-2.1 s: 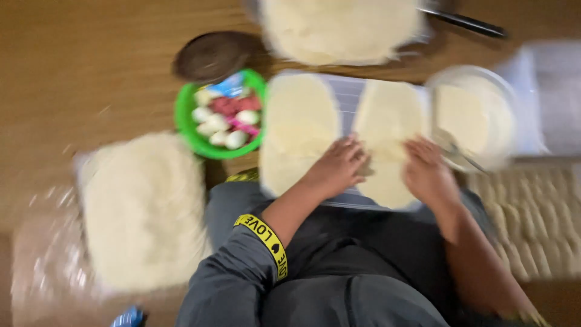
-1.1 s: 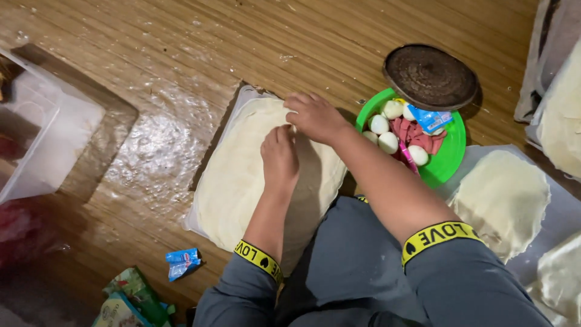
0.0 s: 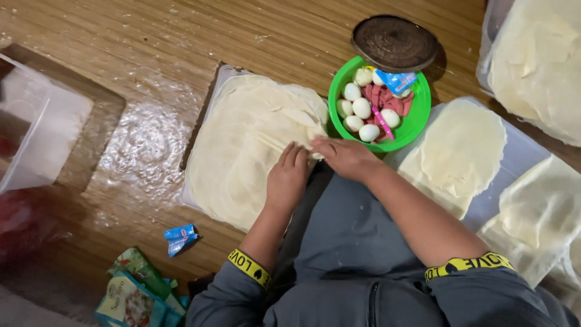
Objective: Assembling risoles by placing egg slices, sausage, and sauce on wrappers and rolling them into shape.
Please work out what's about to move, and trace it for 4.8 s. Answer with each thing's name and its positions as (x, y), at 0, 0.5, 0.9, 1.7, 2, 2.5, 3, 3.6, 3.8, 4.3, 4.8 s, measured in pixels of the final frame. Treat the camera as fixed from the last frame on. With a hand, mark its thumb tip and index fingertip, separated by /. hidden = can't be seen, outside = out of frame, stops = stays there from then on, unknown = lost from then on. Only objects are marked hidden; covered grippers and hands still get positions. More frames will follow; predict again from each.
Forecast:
thin round wrapper: (295, 144) (379, 250) outside (530, 272) (504, 270) (520, 295) stops
thin round wrapper: hidden hidden hidden hidden hidden (301, 162) (294, 180) (356, 275) (463, 322) (576, 240) (570, 248)
left hand: (307, 158)/(305, 152) (367, 263)/(370, 254) outside/(474, 321) (488, 257)/(483, 251) (467, 254)/(479, 244) (299, 172)/(299, 156) (291, 195)/(289, 190) (325, 260)/(332, 261) (455, 295)/(447, 296) (562, 250)/(543, 240) (548, 207)/(559, 190)
right hand: (325, 157)/(320, 150) (385, 252)/(379, 236) outside (513, 315)/(512, 304) (464, 313)/(475, 288) (334, 171)/(334, 160) (323, 177)/(320, 169) (385, 277)/(381, 267) (516, 318)/(497, 296) outside outside

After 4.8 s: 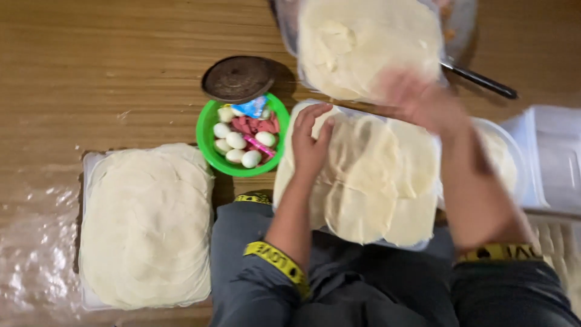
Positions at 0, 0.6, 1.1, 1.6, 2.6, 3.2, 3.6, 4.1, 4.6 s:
thin round wrapper: (361, 153) (372, 140) stops
pink-handled knife: (258, 144) (254, 130) (251, 119) (266, 87) (270, 111) (259, 115) (252, 111) (245, 110) (248, 114)
peeled boiled egg: hidden hidden hidden (250, 109) (241, 100) (245, 98) (242, 100) (235, 102) (233, 104)
left hand: (331, 127)/(330, 112) (291, 110)/(279, 101) (180, 130)/(170, 134) (239, 111)/(239, 98) (226, 109)/(231, 89) (233, 108)/(236, 91) (230, 110)/(236, 90) (226, 109)/(231, 87) (227, 111)/(228, 86)
right hand: (408, 88)/(406, 88) (264, 133)/(260, 123) (260, 133)/(260, 122) (252, 108)/(257, 93) (271, 108)/(262, 91) (265, 116)/(257, 92) (262, 118)/(254, 93) stops

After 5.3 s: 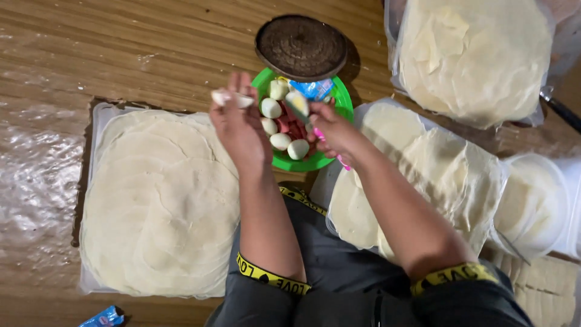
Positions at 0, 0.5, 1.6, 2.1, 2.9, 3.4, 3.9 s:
pink-handled knife: (315, 130) (372, 138) (398, 174) (413, 181) (453, 208) (428, 209) (464, 233)
peeled boiled egg: (231, 98) (321, 83) (377, 147) (379, 124) (422, 194) (405, 180) (452, 206)
boiled egg half: (297, 103) hidden (290, 129) stops
boiled egg slice: hidden hidden (391, 161) (373, 161) stops
boiled egg slice: hidden hidden hidden hidden (457, 193) (426, 195) hidden
left hand: (230, 92)/(227, 91) (313, 90)/(313, 66) (389, 154)/(380, 141) (389, 138)/(386, 121) (421, 197)/(429, 177) (410, 191)/(403, 185) (449, 215)/(453, 193)
right hand: (314, 117)/(312, 104) (374, 121)/(366, 105) (400, 179)/(400, 167) (424, 197)/(417, 178) (453, 220)/(457, 201) (437, 221)/(430, 209) (464, 246)/(469, 223)

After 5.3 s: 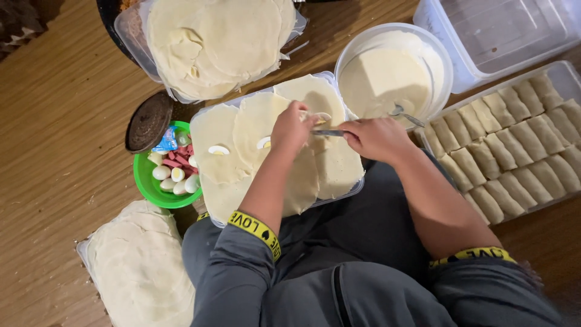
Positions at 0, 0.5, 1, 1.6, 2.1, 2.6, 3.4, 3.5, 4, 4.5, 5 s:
pink-handled knife: (334, 133) (315, 142) (328, 144) (336, 165) (306, 158) (286, 165) (287, 180) (292, 174) (265, 133) (162, 142) (183, 139)
peeled boiled egg: (307, 116) (302, 130) (281, 143) (303, 145) (290, 148) (274, 162) hidden hidden hidden hidden hidden
boiled egg slice: (321, 117) (308, 107) stops
boiled egg slice: hidden hidden (319, 142) (322, 157) hidden hidden (318, 146) stops
boiled egg slice: hidden hidden hidden hidden hidden (278, 153) (275, 170) stops
boiled egg slice: hidden hidden hidden hidden hidden hidden (254, 161) (243, 166) hidden hidden hidden
left hand: (316, 118)/(306, 112) (301, 137)/(303, 118) (290, 142)/(292, 135) (312, 147)/(310, 141) (290, 153)/(289, 135) (256, 165)/(268, 145) (252, 172)/(248, 164) (239, 178)/(237, 170) (220, 165)/(209, 152) (143, 159)/(121, 155) (137, 154)/(114, 150)
right hand: (349, 136)/(346, 129) (326, 155)/(314, 134) (341, 152)/(332, 135) (348, 167)/(343, 158) (316, 168)/(302, 151) (290, 170)/(281, 153) (297, 186)/(292, 176) (303, 182)/(296, 172) (265, 150)/(256, 135) (164, 144)/(152, 139) (190, 170)/(198, 153)

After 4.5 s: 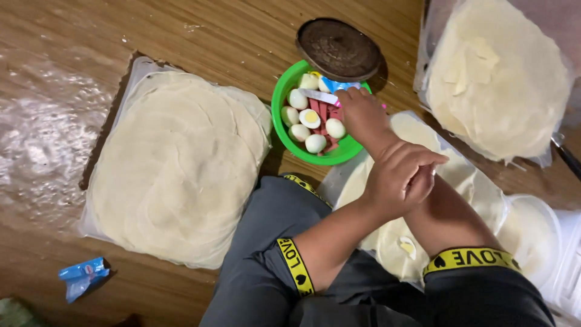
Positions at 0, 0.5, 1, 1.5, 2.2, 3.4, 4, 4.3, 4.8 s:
pink sausage strip: hidden hidden hidden hidden hidden (449, 195) (439, 199) stops
pink sausage strip: hidden hidden hidden hidden hidden hidden (491, 226) (493, 235) (479, 222)
bunch of pink sausage strips: hidden hidden (320, 142) (322, 144) (342, 153) (393, 157) (404, 161) (413, 164) (413, 182)
left hand: (430, 172)/(444, 160) (420, 155)/(427, 138) (420, 156)/(427, 139) (422, 156)/(427, 142) (425, 151)/(428, 141) (396, 159)/(397, 147) (404, 164)/(406, 153) (413, 166)/(413, 155) (417, 187)/(420, 174)
right hand: (345, 111)/(342, 95) (313, 142)/(331, 135) (327, 138)/(325, 136) (324, 139)/(320, 137) (350, 159)/(341, 156) (446, 197)/(452, 200) (488, 226)/(490, 225) (491, 250)/(492, 247) (441, 209)/(449, 198)

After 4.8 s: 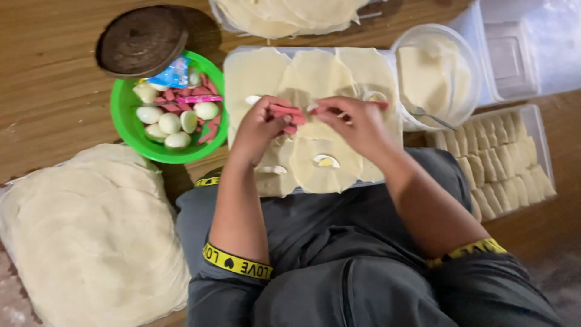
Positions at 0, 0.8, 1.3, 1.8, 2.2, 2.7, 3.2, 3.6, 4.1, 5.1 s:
pink sausage strip: hidden (332, 160) (332, 160) (332, 160) (332, 159) (331, 158) (293, 158) (313, 163) (338, 169) (333, 170)
pink sausage strip: hidden hidden (383, 149) (383, 149) (383, 149) (383, 149) (383, 149) (383, 149) (383, 149) (392, 158)
pink sausage strip: hidden hidden (250, 109) (270, 134) (273, 173) (273, 173) (269, 170) (269, 167) (262, 177) (262, 177)
bunch of pink sausage strips: (287, 115) (266, 113) (246, 118) (220, 117) hidden hidden hidden hidden hidden hidden
metal spoon: (431, 117) (431, 117) (431, 117) (431, 117) (431, 117) (431, 117) (431, 117) (431, 117) (431, 117) (390, 113)
left hand: (292, 118)/(289, 103) (263, 109)/(262, 100) (250, 113)/(242, 94) (216, 101)/(208, 91) (183, 113)/(178, 98) (176, 109)/(178, 98) (268, 184)/(259, 172) (271, 177)/(264, 171) (334, 175)/(332, 162) (382, 160)/(381, 149)
right hand: (321, 123)/(322, 107) (316, 132)/(318, 127) (276, 104)/(275, 91) (285, 137)/(277, 129) (304, 153)/(305, 149) (342, 161)/(343, 155) (305, 163)/(305, 155) (298, 160)/(301, 155) (455, 121)/(453, 119) (404, 113)/(401, 115)

